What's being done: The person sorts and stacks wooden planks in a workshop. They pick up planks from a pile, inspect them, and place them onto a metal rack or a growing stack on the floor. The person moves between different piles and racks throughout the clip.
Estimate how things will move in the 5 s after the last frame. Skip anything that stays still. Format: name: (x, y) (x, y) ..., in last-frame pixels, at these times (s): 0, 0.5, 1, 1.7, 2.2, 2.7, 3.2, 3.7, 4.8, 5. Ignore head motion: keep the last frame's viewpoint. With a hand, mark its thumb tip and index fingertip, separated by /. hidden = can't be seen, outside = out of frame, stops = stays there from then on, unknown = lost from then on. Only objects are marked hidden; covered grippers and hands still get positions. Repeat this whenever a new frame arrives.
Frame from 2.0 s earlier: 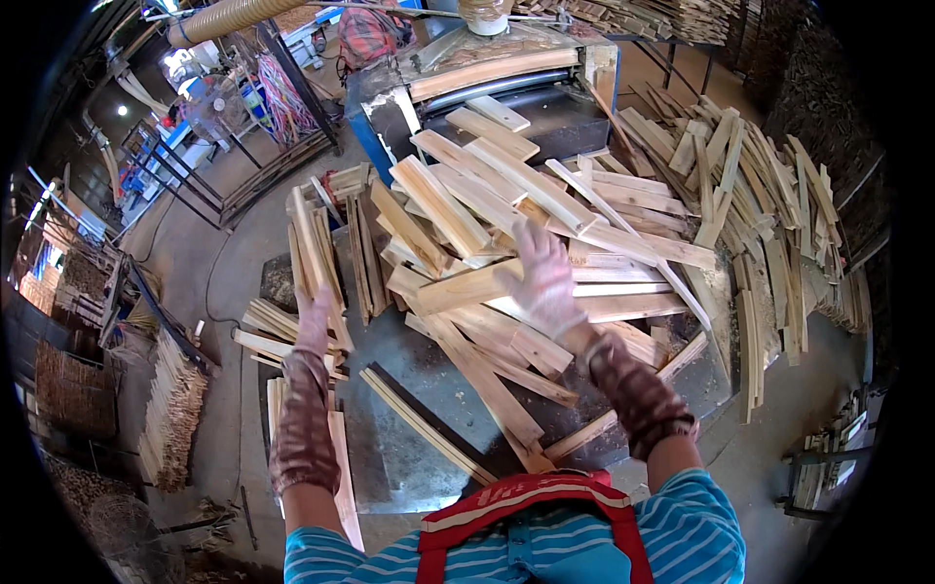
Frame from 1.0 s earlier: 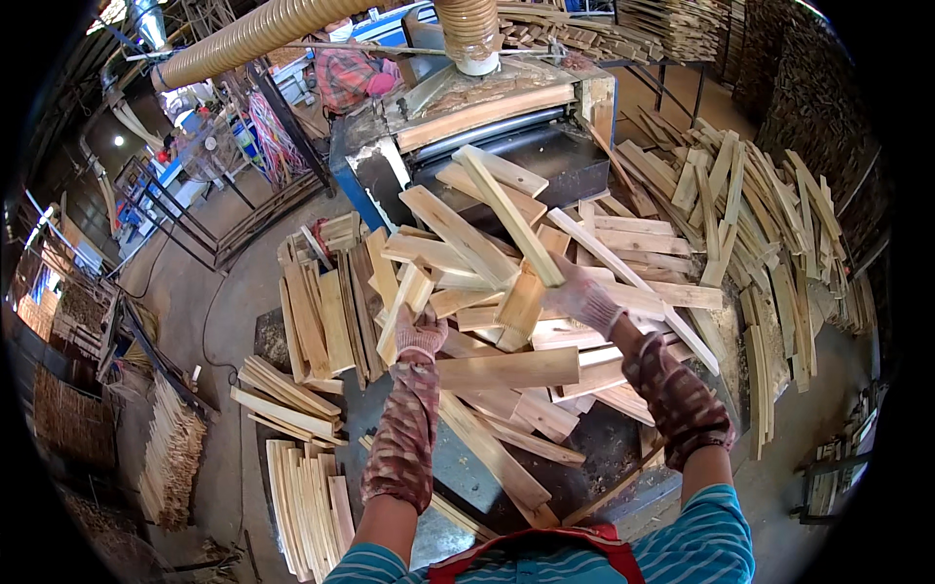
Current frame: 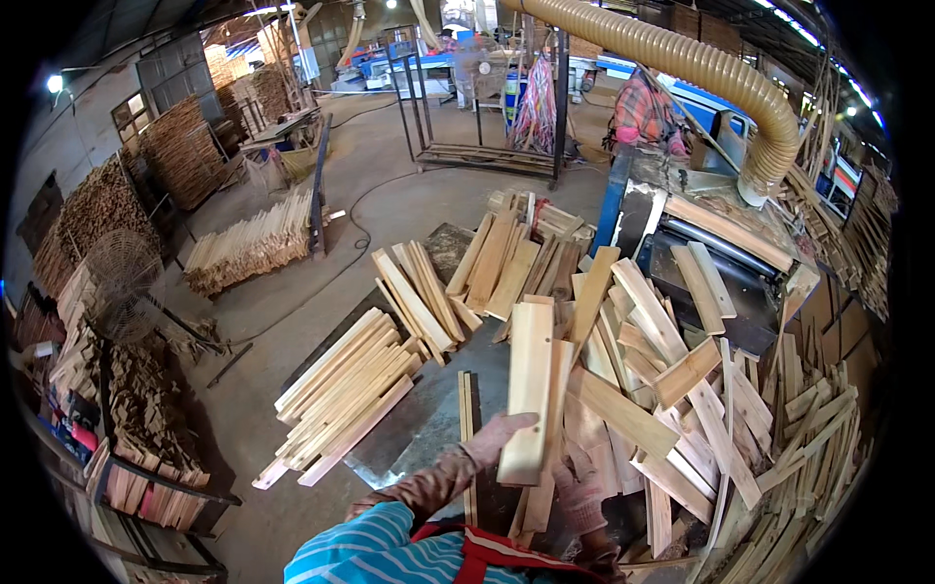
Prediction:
pale wooden plank: (527, 391) (442, 457) (451, 441) (401, 412) (393, 417) (385, 425) (392, 424) (381, 426) stops
light wooden plank: (557, 394) (433, 435) (439, 430) (384, 406) (371, 409) (357, 419) hidden hidden hidden hidden
short brown plank with a knot: hidden hidden hidden hidden hidden hidden hidden (341, 410) (440, 457) (443, 451)
left hand: (536, 418)/(538, 419) (442, 484)/(419, 471) (463, 492)/(439, 482) (378, 443)/(370, 430) (370, 437)/(365, 424) (346, 453)/(327, 449) (345, 450)/(334, 443) (309, 425)/(303, 417) (423, 486)/(431, 481) (429, 481)/(435, 476)
right hand: (553, 470)/(571, 444) (508, 518)/(517, 504) (456, 529)/(470, 518) (532, 520)/(531, 524) (509, 524)/(518, 519) (470, 517)/(474, 507) (397, 442)/(405, 443) (388, 438)/(393, 437) (508, 493)/(511, 486) (544, 510)/(554, 500)

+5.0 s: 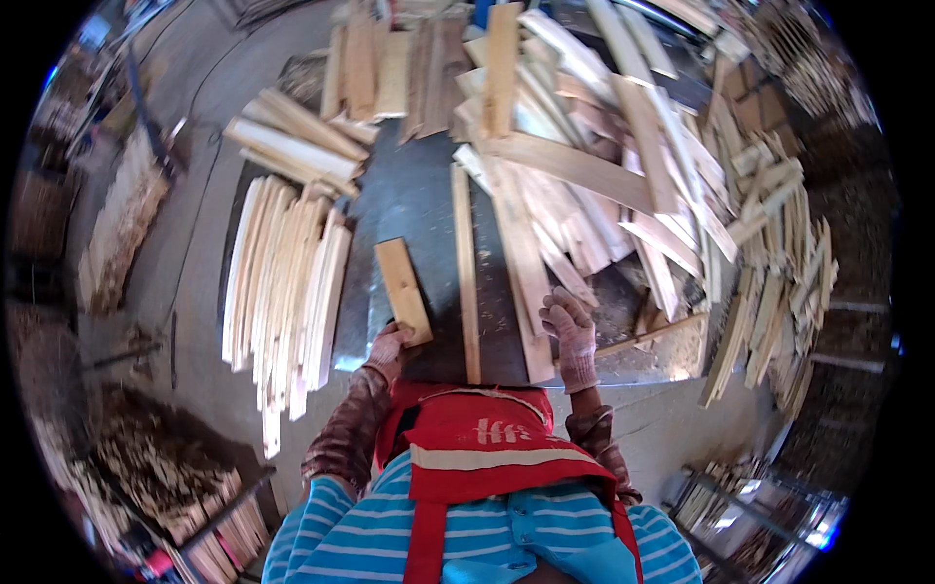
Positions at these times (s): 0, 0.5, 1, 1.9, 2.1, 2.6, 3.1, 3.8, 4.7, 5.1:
short brown plank with a knot: (403, 291) (408, 261) (438, 213) stops
tan wooden plank: (646, 143) (649, 145) (585, 151) (328, 274) (329, 288) hidden hidden hidden hidden hidden
cream wooden plank: (619, 36) (619, 36) (619, 36) (597, 152) (508, 58) (464, 33) (452, 35) (407, 58) (416, 23) (384, 55)
pinkish wooden plank: hidden hidden hidden (616, 18) (616, 18) (616, 18) (603, 19) (593, 17) (616, 8) outside
wide pale wooden plank: hidden (580, 59) (580, 59) (580, 59) (580, 59) (580, 59) (580, 59) (580, 59) (604, 44) (540, 67)
left hand: (410, 332)/(412, 323) (412, 300)/(412, 285) (596, 216)/(592, 209) (333, 322)/(312, 296) (325, 326)/(302, 305) (373, 211)/(343, 182) (438, 96)/(402, 84) (395, 120)/(359, 106) (409, 51)/(381, 49) (552, 70)/(551, 77)
right hand: (553, 309)/(554, 293) (643, 215)/(675, 190) (600, 241)/(616, 211) (618, 258)/(631, 223) (550, 141)/(547, 116) (612, 90)/(617, 74) (607, 70)/(631, 53) (610, 66)/(609, 44) (618, 99)/(630, 84) (601, 66)/(616, 56)

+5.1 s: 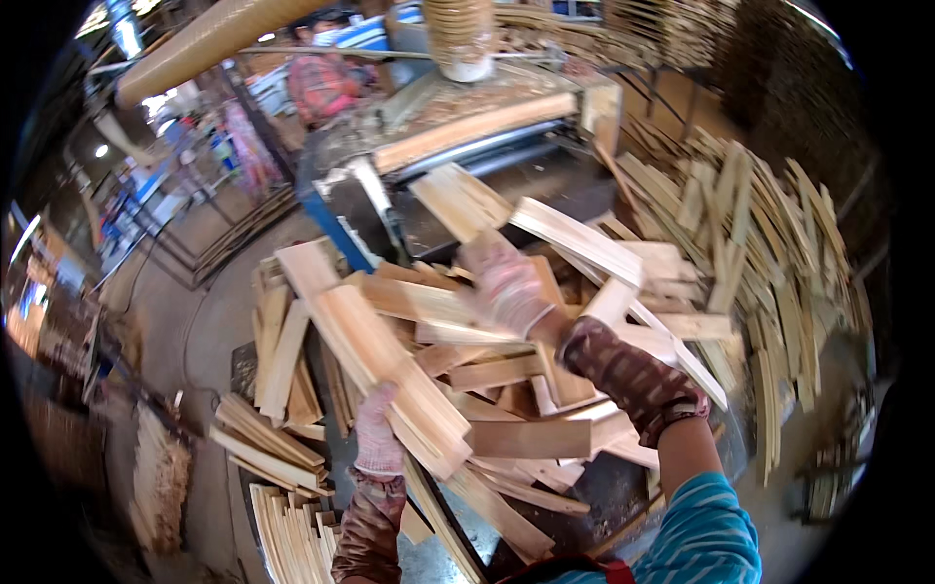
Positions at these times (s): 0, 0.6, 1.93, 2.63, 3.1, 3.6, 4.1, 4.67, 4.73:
pinkish wooden plank: (324, 299) (371, 299) (439, 393) (347, 529) (346, 545) (345, 552) (346, 568) hidden hidden
wide pale wooden plank: (387, 372) (407, 352) (463, 472) (375, 534) (355, 551) (358, 548) (362, 557) hidden hidden
light tan wooden plank: (460, 207) (435, 321) (483, 442) (390, 524) (368, 560) (368, 556) (369, 558) hidden hidden
slender tan wooden plank: hidden hidden (518, 211) (518, 211) (518, 211) (542, 290) (582, 517) outside outside
whitish wooden plank: hidden hidden (613, 256) (376, 551) (377, 557) (377, 558) (381, 558) (397, 558) (405, 553)
left hand: (391, 386)/(407, 368) (434, 384)/(446, 369) (485, 478)/(450, 425) outside/(405, 557) (376, 573)/(347, 562) (371, 568)/(346, 562) outside/(361, 578) (394, 578)/(384, 570) (396, 573)/(391, 562)
right hand: (461, 299)/(474, 265) (496, 410)/(484, 380) (648, 309)/(646, 302) outside/(427, 578) (512, 515)/(513, 485) (583, 373)/(589, 349) (679, 519)/(654, 465) (575, 550)/(559, 526) (564, 543)/(558, 528)

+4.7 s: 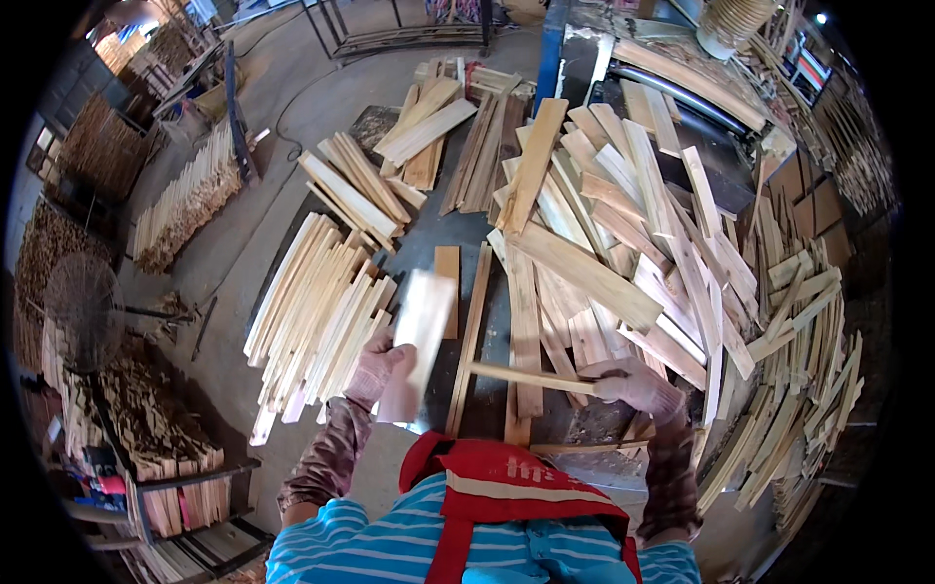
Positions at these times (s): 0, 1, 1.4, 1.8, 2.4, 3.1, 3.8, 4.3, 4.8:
whitish wooden plank: (418, 343) (409, 129) (430, 128) stops
broad pinkish wooden plank: hidden (665, 127) (664, 122) (662, 134) (646, 193) (629, 220) (664, 316) (485, 325) (481, 323)
broad pale grained plank: hidden hidden (674, 129) (672, 138) (643, 205) (625, 241) (699, 362) (678, 421) (719, 438)
left hand: (403, 351)/(406, 340) (394, 115)/(393, 107) (515, 188)/(519, 178) (552, 217)/(557, 203) (611, 253)/(609, 242) (588, 283)/(592, 272) (606, 360)/(610, 338) (453, 338)/(466, 334) (459, 326)/(460, 330)
right hand: (593, 389)/(586, 381) (656, 228)/(657, 225) (650, 165)/(669, 159) (653, 181)/(659, 175) (615, 274)/(630, 259) (596, 302)/(624, 276) (651, 416)/(671, 391) (638, 454)/(656, 436) (685, 468)/(698, 457)

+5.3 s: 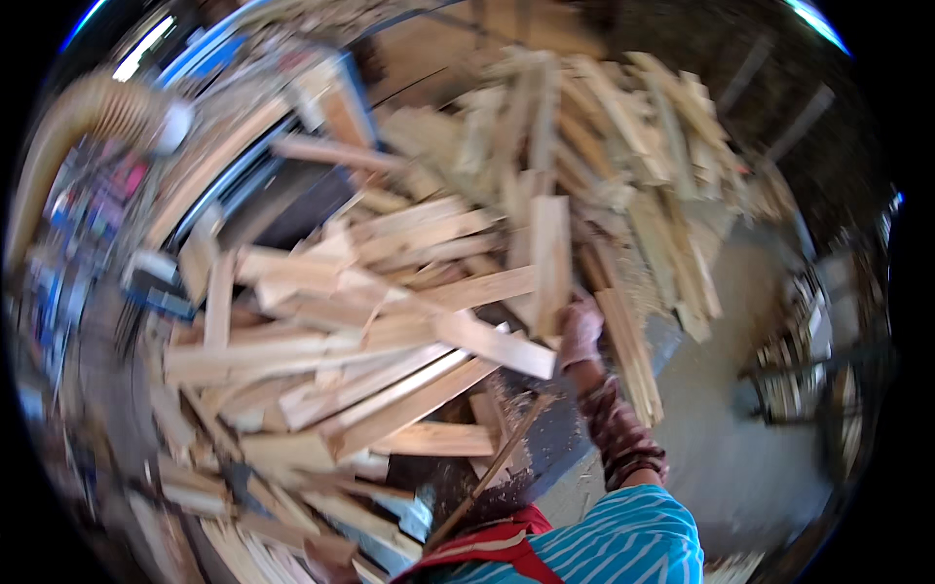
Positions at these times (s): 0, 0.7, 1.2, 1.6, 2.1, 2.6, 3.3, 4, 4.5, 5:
long narrow wooden strip: (296, 527) (296, 527) (296, 527) (296, 527) (296, 527) (296, 527) (296, 527) (320, 540) (245, 525) (206, 468)
broad pinkish wooden plank: (292, 537) (250, 496) (240, 472) (231, 546) (277, 571) (281, 576) (281, 576) (281, 576) hidden hidden
broad pale grained plank: (549, 266) (543, 155) stops
knotty wooden plank: hidden (285, 316) (277, 471) (250, 541) (283, 568) (285, 573) (285, 573) (285, 573) hidden hidden
long narrow wooden plank: hidden (261, 388) (261, 388) (246, 413) (311, 470) (300, 485) (262, 539) (295, 540) (212, 531) (184, 477)
left hand: (305, 535)/(315, 528) (302, 512)/(289, 505) (344, 485)/(352, 461) (325, 551)/(323, 531) outside/(305, 583) (323, 564)/(288, 560) (316, 541)/(316, 536) (339, 545)/(341, 534) (250, 523)/(251, 517) (206, 476)/(210, 484)
right hand: (569, 302)/(569, 286) (346, 334)/(352, 309) (368, 451)/(355, 411) (362, 415)/(358, 389) (433, 500)/(436, 481) (422, 519)/(415, 484) (362, 562)/(357, 542) (363, 565)/(363, 545) (352, 557)/(356, 541) (346, 531)/(345, 516)

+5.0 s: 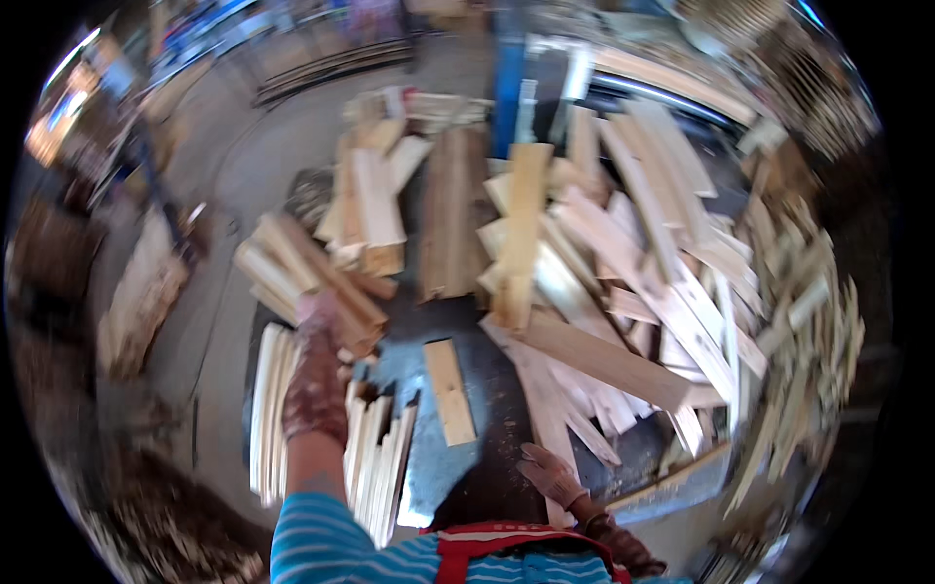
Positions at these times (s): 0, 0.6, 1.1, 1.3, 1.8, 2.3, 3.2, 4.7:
long narrow wooden strip: (333, 285) (317, 274) hidden hidden hidden hidden hidden hidden
slim light wooden plank: hidden (625, 190) (583, 266) (569, 261) (563, 245) (582, 256) (603, 278) (382, 443)
wide light wooden plank: hidden (671, 187) (671, 187) (678, 191) (649, 165) (681, 225) (615, 318) (409, 457)
long wide wooden plank: hidden (723, 201) (723, 201) (723, 201) (723, 201) (723, 201) (680, 190) (719, 351)
left hand: (325, 292)/(310, 302) (347, 305)/(306, 283) (581, 317)/(581, 301) (569, 306)/(568, 296) (553, 265)/(566, 268) (592, 282)/(571, 258) (583, 337)/(575, 325) (400, 465)/(382, 436)
right hand: (519, 465)/(521, 447) (634, 275)/(653, 256) (618, 310)/(639, 281) (654, 270)/(668, 238) (633, 226)/(637, 199) (640, 308)/(642, 279) (717, 282)/(734, 259) (687, 461)/(693, 439)

